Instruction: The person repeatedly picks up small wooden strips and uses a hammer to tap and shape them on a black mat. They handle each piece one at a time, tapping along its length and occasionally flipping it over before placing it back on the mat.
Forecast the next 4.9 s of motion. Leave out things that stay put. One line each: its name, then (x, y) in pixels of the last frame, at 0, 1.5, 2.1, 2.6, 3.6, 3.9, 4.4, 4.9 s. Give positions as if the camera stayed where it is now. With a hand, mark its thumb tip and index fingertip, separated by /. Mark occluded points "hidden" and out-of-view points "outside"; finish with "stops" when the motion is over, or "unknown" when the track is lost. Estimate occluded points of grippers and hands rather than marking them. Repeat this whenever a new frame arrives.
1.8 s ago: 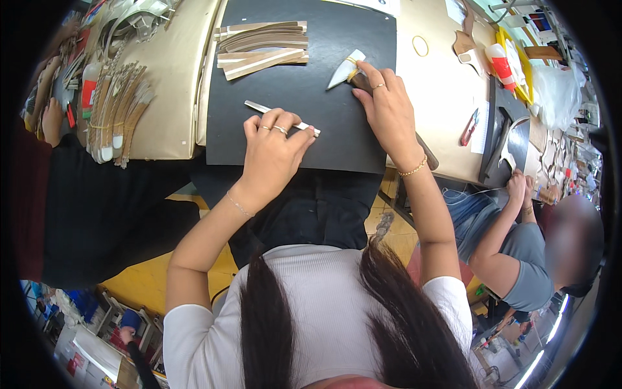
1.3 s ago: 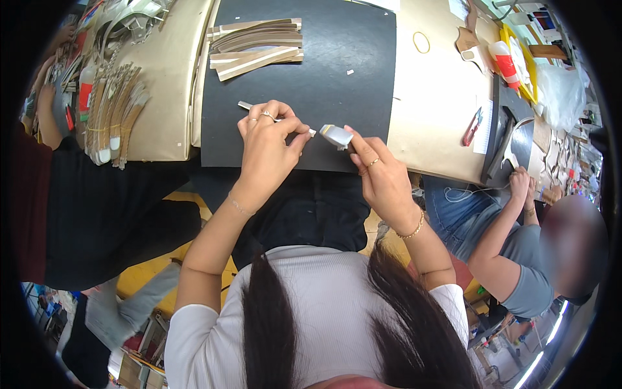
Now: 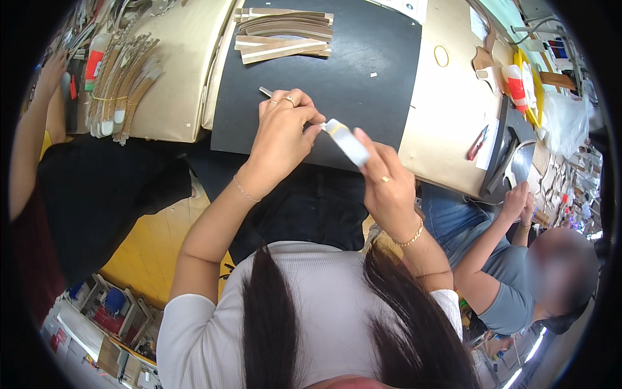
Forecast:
hammer with wooden handle: (356, 151) (345, 126) (332, 112) (296, 98) (272, 91) (296, 76) (343, 135) (369, 79)
thin tan and white strip: (294, 108) (297, 112) (298, 112) (296, 110) (291, 109) (298, 111) (302, 111) (307, 132)
left hand: (315, 130)/(318, 121) (298, 151)/(302, 120) (297, 153)/(301, 123) (298, 154)/(302, 126) (300, 154)/(300, 126) (298, 153)/(302, 122) (299, 147)/(304, 117) (312, 165)/(321, 142)
right hand: (355, 157)/(351, 123) (344, 146)/(338, 109) (332, 134)/(322, 95) (316, 124)/(299, 84) (298, 120)/(276, 75) (314, 103)/(300, 56) (357, 154)/(348, 117) (368, 96)/(370, 71)

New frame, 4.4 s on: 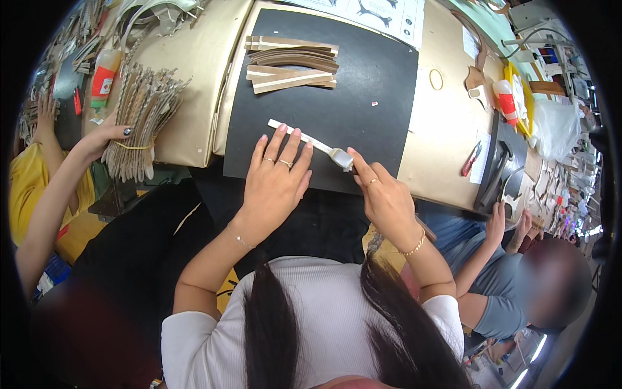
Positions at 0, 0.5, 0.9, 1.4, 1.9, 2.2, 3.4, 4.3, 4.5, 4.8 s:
hammer with wooden handle: (346, 162) (369, 108) (359, 102) (359, 102) (359, 102) (359, 102) (354, 152) (340, 145) (322, 143) (316, 141)
thin tan and white strip: (307, 139) (311, 158) (310, 148) (305, 147) (308, 150) (305, 152) (307, 136) (307, 136) (305, 136) (296, 135)
left hand: (304, 172)/(309, 145) (317, 189)/(325, 168) (288, 135)/(284, 137) (291, 136)/(286, 138) (281, 144)/(274, 146) (285, 164)/(297, 146) (325, 186)/(321, 140) (300, 173)/(295, 140) (296, 173)/(292, 142) (289, 169)/(285, 141)
right hand: (359, 179)/(351, 146) (369, 124)/(371, 100) (332, 173)/(322, 160) (338, 155)/(343, 158) (338, 152)/(341, 159) (332, 154)/(342, 156) (362, 166)/(361, 136) (340, 160)/(335, 127) (335, 157)/(325, 126) (326, 156)/(318, 124)

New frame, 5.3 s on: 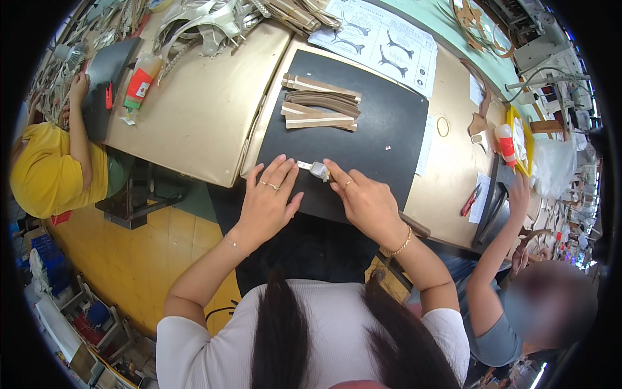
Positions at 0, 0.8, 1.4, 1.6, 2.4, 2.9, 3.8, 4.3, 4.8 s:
hammer with wooden handle: (324, 173) (377, 133) (384, 131) (384, 131) (384, 131) (384, 131) (384, 131) (378, 133) (386, 139)
thin tan and white strip: (306, 166) (327, 173) (339, 176) (340, 188) (349, 186) (347, 172) (348, 49) (373, 50) (373, 50)
left hand: (295, 195)/(296, 169) (296, 181)/(295, 165) (335, 184)/(332, 181) (339, 201)/(337, 195) (339, 238)/(346, 196) (332, 201)/(329, 201) (343, 67)/(330, 68) (328, 124)/(323, 112) (331, 136)/(328, 129)
right hand: (334, 187)/(327, 158) (373, 149)/(379, 122) (355, 178)/(358, 162) (365, 175)/(375, 156) (381, 146)/(394, 118) (389, 143)/(393, 123) (384, 158)/(384, 142) (385, 151)/(394, 134) (392, 158)/(393, 148)

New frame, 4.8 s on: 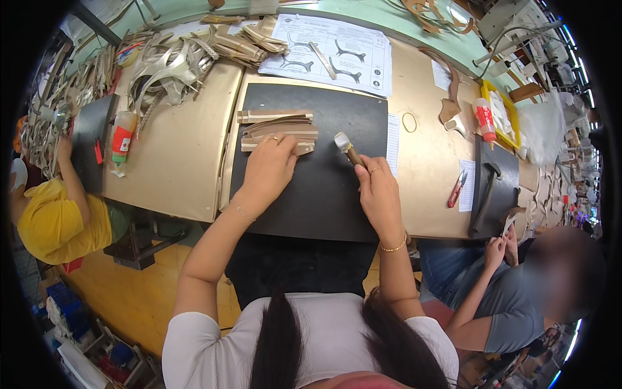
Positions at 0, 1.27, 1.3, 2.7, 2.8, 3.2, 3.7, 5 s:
hammer with wooden handle: (349, 150) (351, 195) (351, 195) (345, 158) (344, 157) (344, 157) (346, 159) (333, 189)
thin tan and white strip: (292, 149) (307, 197) (307, 197) (301, 184) (301, 186) (306, 208) (309, 193) (317, 193)
left hand: (297, 158)/(292, 153) (309, 197)/(317, 190) (309, 198)/(318, 191) (280, 179)/(274, 173) (278, 188)/(269, 185) (306, 215)/(305, 190) (308, 192)/(312, 185) (308, 205)/(313, 193)
right hand: (358, 167)/(359, 156) (350, 209)/(354, 185) (350, 209)/(354, 185) (345, 158)/(357, 129) (329, 180)/(332, 156) (314, 202)/(312, 181) (349, 172)/(354, 154) (343, 209)/(338, 181)

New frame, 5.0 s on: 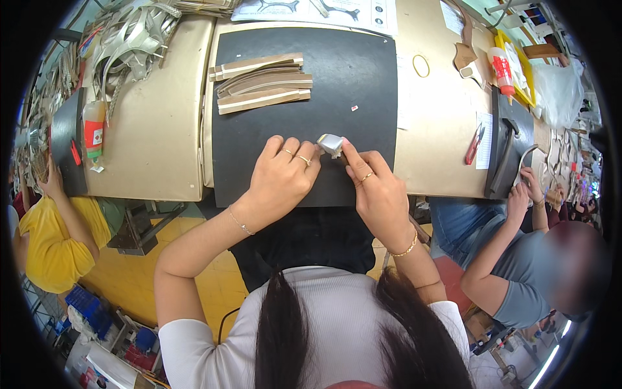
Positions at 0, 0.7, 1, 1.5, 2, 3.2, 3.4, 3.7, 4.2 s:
left hand: (307, 167)/(312, 152) (307, 164)/(313, 150) (313, 162)/(313, 149) (310, 154)/(309, 148) (315, 155)/(315, 149) (317, 153)/(314, 149) (316, 154)/(313, 151) (316, 154)/(313, 151) (312, 160)/(308, 152)
right hand: (349, 170)/(342, 138) (349, 169)/(339, 136) (348, 169)/(338, 136) (346, 168)/(338, 137) (353, 180)/(347, 149) (353, 175)/(349, 142) (352, 178)/(347, 145) stops

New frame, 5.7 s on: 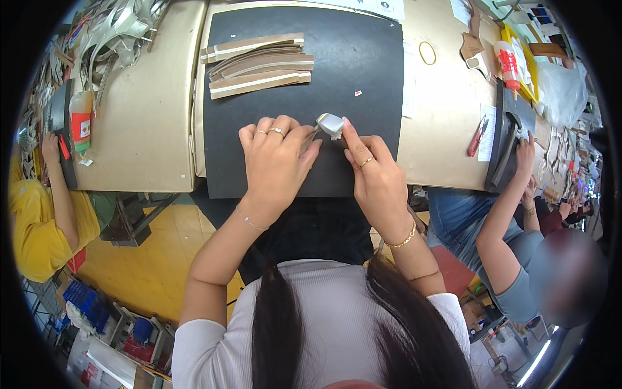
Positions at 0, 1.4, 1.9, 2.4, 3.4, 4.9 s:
hammer with wooden handle: (336, 130) (341, 125) (343, 125) (362, 136) (340, 134) (339, 141)
thin tan and white strip: (306, 143) (313, 132) (303, 140) (308, 135) (310, 132) (311, 130)
right hand: (348, 153)/(340, 120) (352, 149)/(345, 113) (354, 148)/(348, 114) (355, 154)/(355, 117) (349, 158)/(342, 121) (345, 164)/(336, 127)

